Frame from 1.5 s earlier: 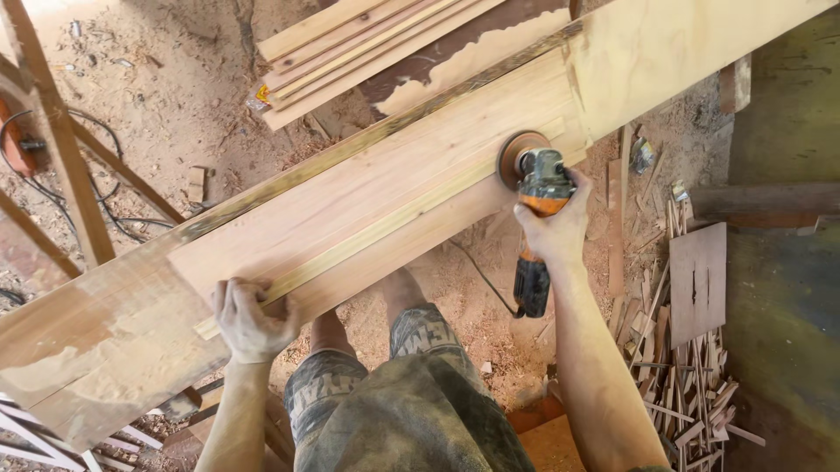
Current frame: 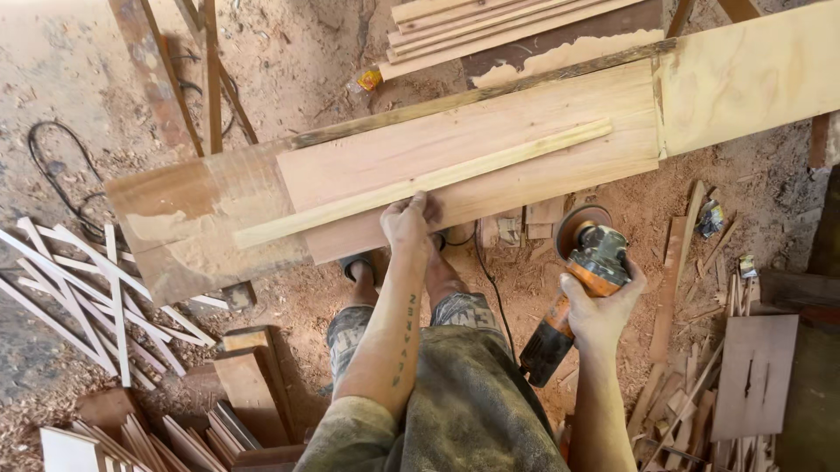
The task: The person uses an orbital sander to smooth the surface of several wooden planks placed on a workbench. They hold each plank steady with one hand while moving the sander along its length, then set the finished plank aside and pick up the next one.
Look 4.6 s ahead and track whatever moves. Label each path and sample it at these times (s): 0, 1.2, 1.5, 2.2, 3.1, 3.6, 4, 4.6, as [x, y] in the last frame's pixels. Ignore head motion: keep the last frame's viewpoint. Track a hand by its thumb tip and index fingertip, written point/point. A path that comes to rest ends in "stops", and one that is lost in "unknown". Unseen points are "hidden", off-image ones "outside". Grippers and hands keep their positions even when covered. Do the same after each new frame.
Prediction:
orange and black disc sander: [584, 282] [640, 164] [585, 183] [665, 207] [546, 211] [615, 182] [465, 226] [648, 179]
thin pale yellow wood strip: [424, 184] [450, 176] [449, 179] [441, 182] stops
left hand: [424, 185]/[429, 187] [419, 193]/[416, 179] [420, 193]/[416, 178] [413, 193]/[411, 190] [398, 202]/[395, 187] [401, 201]/[398, 186] [388, 209]/[392, 190] [390, 206]/[393, 186]
right hand: [568, 275]/[627, 258] [624, 153]/[681, 125] [565, 184]/[621, 145] [650, 196]/[714, 181] [527, 213]/[575, 179] [597, 170]/[659, 146] [455, 237]/[492, 194] [630, 163]/[700, 138]

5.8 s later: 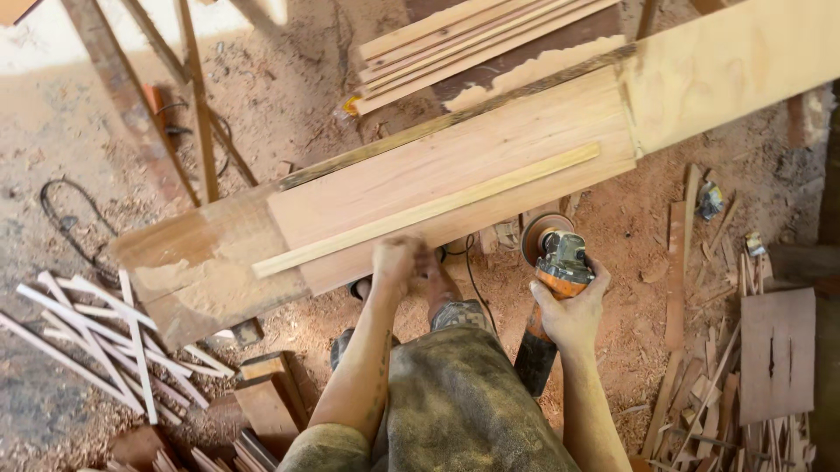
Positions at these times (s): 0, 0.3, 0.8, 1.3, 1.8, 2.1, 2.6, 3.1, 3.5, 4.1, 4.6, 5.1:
orange and black disc sander: [555, 285] [490, 265] [533, 225] [610, 193] [451, 252] [573, 215] [605, 258] [565, 275] [548, 254] [512, 235] [591, 177] [604, 216]
thin pale yellow wood strip: [429, 210] [423, 211] [415, 213] [418, 212] [418, 214] [417, 211] [418, 213] [398, 219] [187, 214] [17, 377] hidden hidden
left hand: [423, 235]/[429, 237] [386, 231]/[380, 214] [388, 230]/[378, 221] [386, 232]/[377, 226] [377, 233]/[377, 226] [376, 233]/[377, 222] [385, 231]/[379, 225] [362, 234]/[346, 222] [200, 340]/[201, 346] [182, 274]/[170, 273] [401, 25]/outside [394, 88]/[382, 79]
right hand: [537, 284]/[592, 261] [473, 273]/[517, 234] [512, 224]/[561, 187] [590, 178]/[653, 155] [442, 265]/[472, 216] [553, 211]/[609, 178] [589, 254]/[650, 233] [544, 271]/[602, 249] [524, 251]/[578, 222] [495, 231]/[553, 200] [576, 172]/[633, 150] [591, 204]/[646, 199]

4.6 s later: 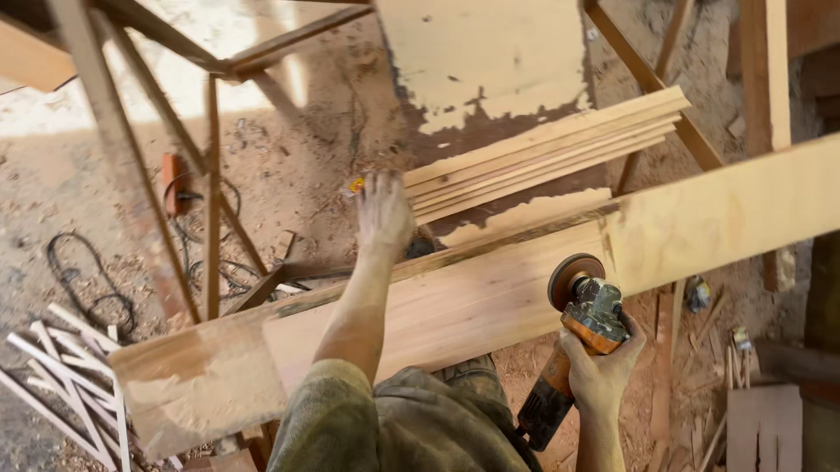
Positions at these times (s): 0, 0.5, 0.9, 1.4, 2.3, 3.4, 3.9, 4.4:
orange and black disc sander: [583, 338] [594, 379] [499, 461] [436, 404] [599, 342] [524, 366] [628, 382] [466, 396]
thin pinkish wood strip with small knots: [541, 134] [522, 155] [446, 334] [441, 321] [424, 335] [425, 336] [429, 331] [441, 324]
left hand: [412, 189]/[401, 158] [400, 239]/[390, 229] [324, 377]/[317, 366] [361, 379]/[356, 355] [362, 367]/[355, 355] [353, 369]/[350, 357] [352, 365]/[349, 357] [395, 357]/[391, 344]
right hand: [569, 333]/[624, 317] [582, 368]/[635, 365] [483, 453]/[544, 442] [418, 410]/[464, 377] [584, 327]/[636, 314] [507, 361]/[553, 331] [616, 377]/[675, 369] [450, 401]/[492, 368]

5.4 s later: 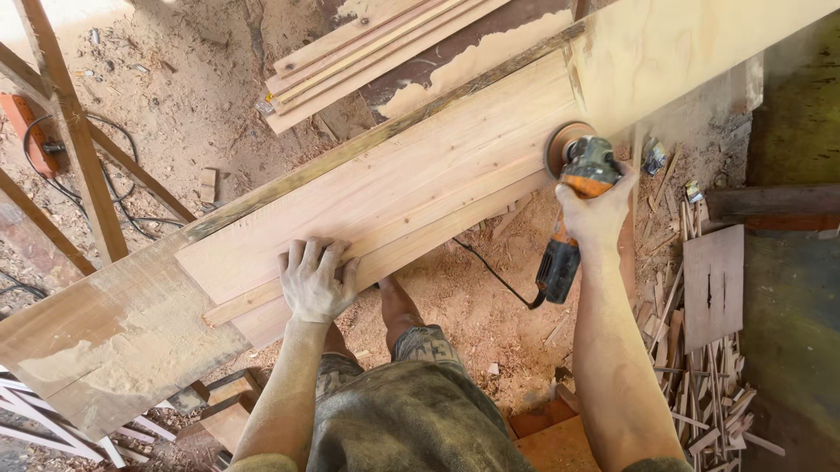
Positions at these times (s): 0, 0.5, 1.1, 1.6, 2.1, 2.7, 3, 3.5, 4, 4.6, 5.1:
orange and black disc sander: [580, 194] [459, 260] [573, 204] [547, 298] [531, 325] [485, 296] [410, 283] [548, 229] [526, 231] [508, 243] [596, 222]
thin pinkish wood strip with small knots: [391, 232] [398, 230] [391, 237] [396, 226] [328, 205] [396, 230] [391, 233] [385, 239] stops
left hand: [354, 258]/[345, 245] [350, 260]/[345, 245] [346, 257]/[339, 246] [413, 223]/[403, 203] [331, 201]/[334, 201] [350, 261]/[341, 244] [343, 265]/[340, 252] [343, 268]/[340, 259] [341, 268]/[340, 258] [336, 271]/[325, 259] [338, 270]/[324, 261]
right hand: [563, 183]/[622, 156] [443, 270]/[483, 226] [555, 196]/[609, 167] [532, 295]/[586, 277] [524, 317]/[567, 308] [466, 301]/[514, 267] [400, 296]/[431, 242] [526, 224]/[578, 193] [507, 229]/[558, 198] [489, 245]/[533, 202] [579, 209]/[644, 190]

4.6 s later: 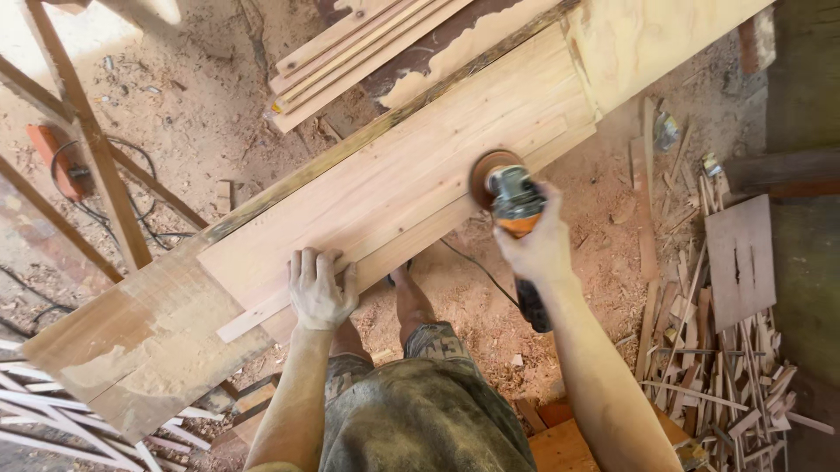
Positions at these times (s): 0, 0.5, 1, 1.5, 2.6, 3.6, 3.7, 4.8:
orange and black disc sander: [517, 223] [605, 194] [455, 270] [533, 228] [552, 212] [528, 267] [518, 264] [593, 200]
thin pinkish wood strip with small knots: [395, 229] [393, 227] [403, 232] [394, 235] [393, 242] [14, 350] hidden hidden
thin tan wood strip with dark knots: hidden hidden hidden hidden hidden [293, 63] [293, 63] outside
left hand: [350, 264]/[338, 253] [352, 263]/[337, 255] [359, 262]/[350, 255] [357, 264]/[350, 256] [352, 266]/[346, 258] outside outside [326, 50]/[311, 32]
right hand: [499, 226]/[540, 179] [587, 182]/[653, 157] [441, 283]/[474, 234] [511, 229]/[560, 192] [532, 214]/[577, 169] [504, 253]/[563, 232] [502, 256]/[561, 232] [577, 194]/[640, 177]

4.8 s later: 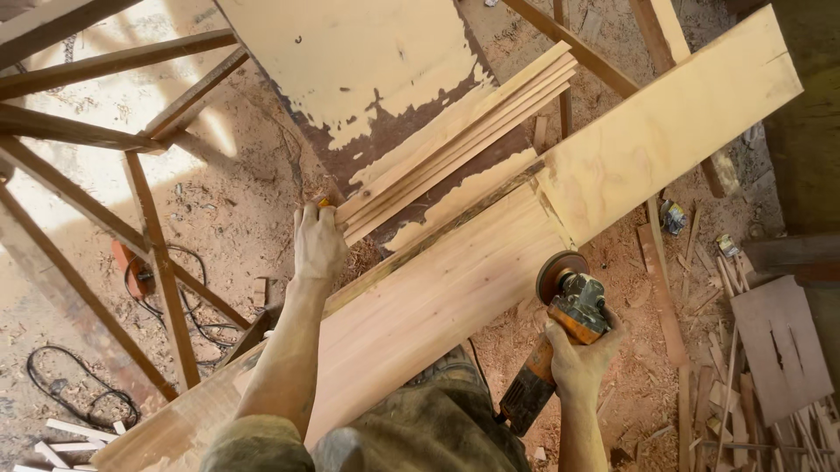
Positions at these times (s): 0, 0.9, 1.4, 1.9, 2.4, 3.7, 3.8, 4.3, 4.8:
orange and black disc sander: [567, 328] [456, 420] [488, 363] [566, 311] [509, 336] [574, 299] [591, 295] [557, 441] [555, 433]
thin tan wood strip with dark knots: [449, 132] [357, 461] [388, 393] [402, 376] [402, 371] [401, 365] [407, 363] [433, 390] [392, 423]
left hand: [344, 220]/[333, 207] [351, 402]/[338, 382] [357, 386]/[351, 379] [357, 388]/[351, 384] [355, 391]/[350, 384] [342, 398]/[334, 399] [344, 398]/[333, 398] [437, 344]/[431, 324] [341, 362]/[349, 360]
right hand: [552, 323]/[607, 309] [437, 425]/[474, 385] [474, 365]/[502, 327] [550, 302]/[592, 274] [490, 337]/[526, 301] [557, 292]/[605, 263] [573, 289]/[625, 264] [544, 431]/[588, 411] [541, 428]/[585, 406]

